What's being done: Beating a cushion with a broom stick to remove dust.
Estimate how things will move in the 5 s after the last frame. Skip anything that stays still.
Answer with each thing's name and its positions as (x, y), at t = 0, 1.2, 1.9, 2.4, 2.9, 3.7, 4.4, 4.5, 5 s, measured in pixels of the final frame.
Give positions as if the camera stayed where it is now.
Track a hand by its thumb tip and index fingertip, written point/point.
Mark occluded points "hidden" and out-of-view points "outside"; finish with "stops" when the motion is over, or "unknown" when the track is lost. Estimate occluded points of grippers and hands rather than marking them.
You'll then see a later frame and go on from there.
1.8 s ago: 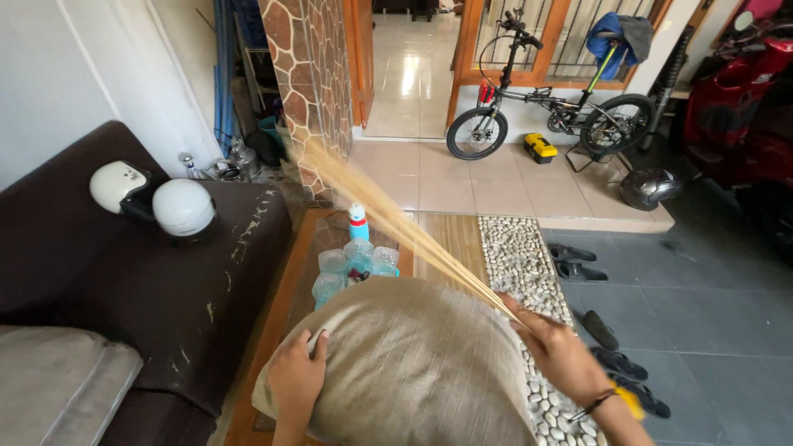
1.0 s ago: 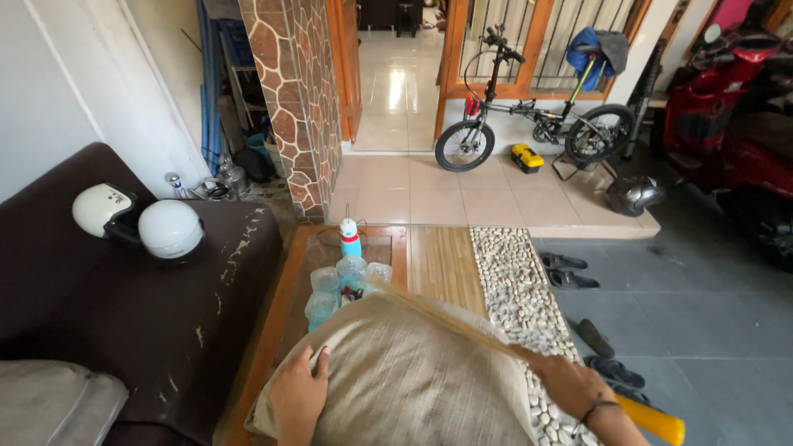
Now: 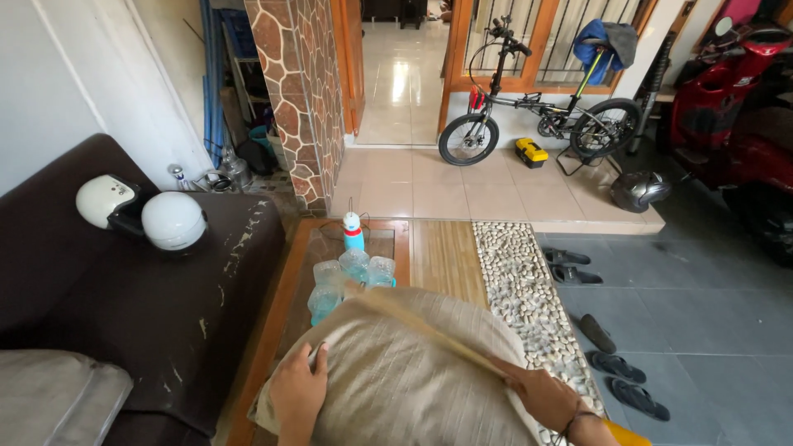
beige fabric cushion: (399, 372) (399, 376) (399, 396) stops
stick broom with yellow handle: (477, 358) (526, 349) (551, 343) (559, 361) (543, 362) (467, 310) (488, 350) (520, 337) (494, 334)
left hand: (326, 347)/(310, 365) (316, 356)/(299, 359) (310, 364)/(296, 379) (311, 366)/(297, 379) (311, 369)/(297, 389) (317, 361)/(303, 381) (315, 368)/(296, 382) (316, 371)/(296, 384) (339, 382)/(320, 397)
right hand: (508, 377)/(491, 343) (553, 368)/(536, 345) (580, 365)/(563, 334) (579, 373)/(553, 344) (567, 383)/(544, 349) (531, 368)/(512, 328) (520, 379)/(491, 341) (542, 351)/(516, 326) (526, 352)/(492, 322)

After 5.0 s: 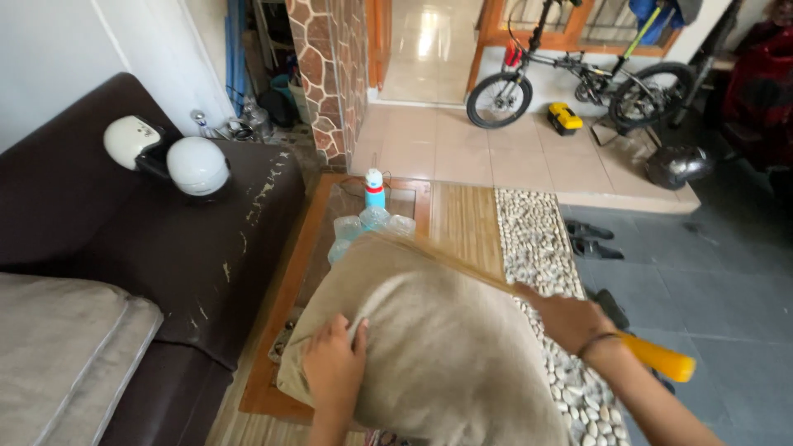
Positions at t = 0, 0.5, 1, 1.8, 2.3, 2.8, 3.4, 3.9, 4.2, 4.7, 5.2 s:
beige fabric cushion: (424, 343) (426, 342) (435, 334) (429, 325) (444, 305) (438, 307) (433, 318) (433, 329) (442, 334) stops
stick broom with yellow handle: (520, 292) (501, 283) (490, 291) (491, 299) (519, 305) (478, 291) (505, 310) (511, 316) (544, 289) (549, 297) (543, 309)
left hand: (364, 323)/(345, 335) (387, 323)/(370, 332) (384, 313)/(363, 320) (363, 274)/(355, 280) (399, 271)/(385, 268) (393, 292)/(367, 297) (382, 302)/(349, 309) (373, 306)/(345, 316) (369, 308)/(341, 321) (370, 312)/(343, 321) (369, 305)/(341, 317)
right hand: (553, 312)/(519, 281) (534, 302)/(505, 275) (528, 320)/(503, 293) (525, 337)/(520, 307) (560, 311)/(564, 278) (531, 323)/(521, 284) (535, 328)/(516, 297) (537, 333)/(520, 300) (563, 310)/(549, 282) (564, 311)/(548, 287) (557, 325)/(543, 300)

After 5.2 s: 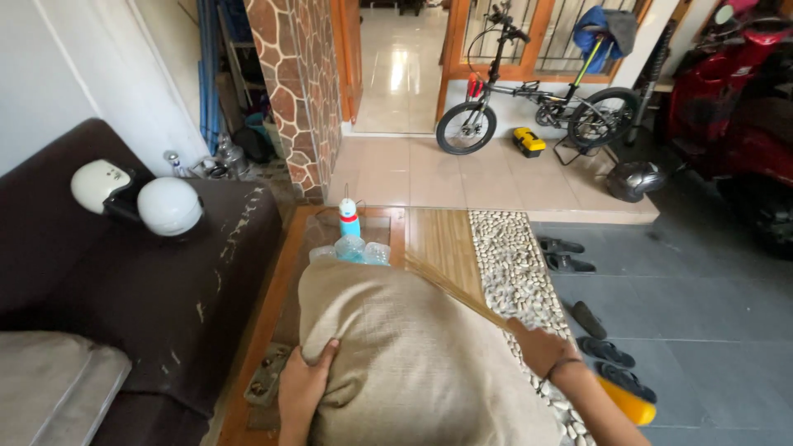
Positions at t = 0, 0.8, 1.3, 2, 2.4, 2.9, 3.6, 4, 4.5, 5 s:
beige fabric cushion: (415, 358) (405, 347) (409, 352) (412, 363) (410, 364) (410, 370) (409, 372) (410, 376) (408, 377) (403, 373)
stick broom with yellow handle: (511, 326) (444, 277) (462, 277) (467, 328) (461, 284) (499, 310) (458, 291) (520, 329) (527, 349) (508, 338)
left hand: (338, 337)/(312, 353) (332, 331)/(310, 353) (328, 340)/(302, 360) (328, 344)/(295, 363) (326, 345)/(299, 363) (324, 349)/(292, 365) (324, 349)/(299, 368) (320, 354)/(289, 370) (319, 358)/(287, 373) (330, 379)/(327, 382)
right hand: (525, 341)/(510, 317) (490, 328)/(483, 299) (502, 332)/(500, 305) (504, 353)/(495, 330) (500, 335)/(499, 304) (519, 338)/(518, 316) (497, 337)/(495, 315) (531, 344)/(527, 329) (535, 360)/(536, 358) (517, 363)/(519, 372)

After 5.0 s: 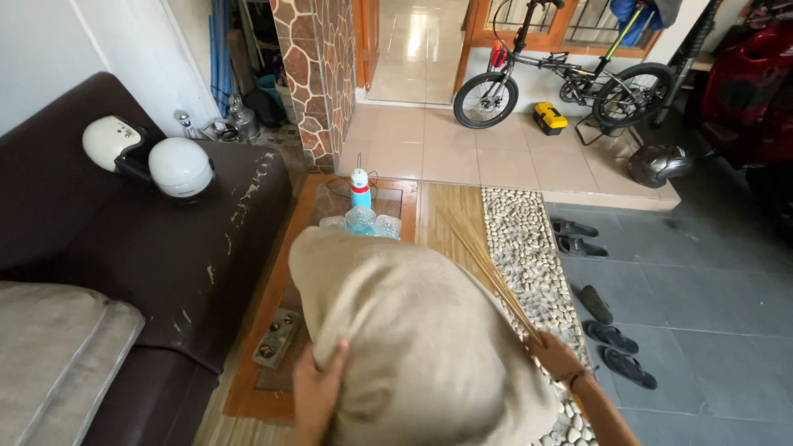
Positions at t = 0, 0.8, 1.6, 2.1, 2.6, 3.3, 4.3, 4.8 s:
stick broom with yellow handle: (520, 315) (447, 309) (469, 230) (468, 241) (494, 254) (481, 240) (510, 284) (526, 307)
left hand: (344, 343)/(340, 345) (334, 274)/(304, 299) (357, 314)/(316, 324) (352, 312)/(317, 322) (354, 311)/(320, 320) (353, 310)/(318, 316) (349, 311)/(315, 317) (350, 309)/(310, 315)
right hand: (528, 340)/(529, 348) (474, 346)/(467, 315) (505, 293)/(502, 261) (505, 290)/(500, 263) (514, 276)/(505, 250) (521, 299)/(517, 272) (529, 310)/(523, 285) (534, 318)/(525, 295)

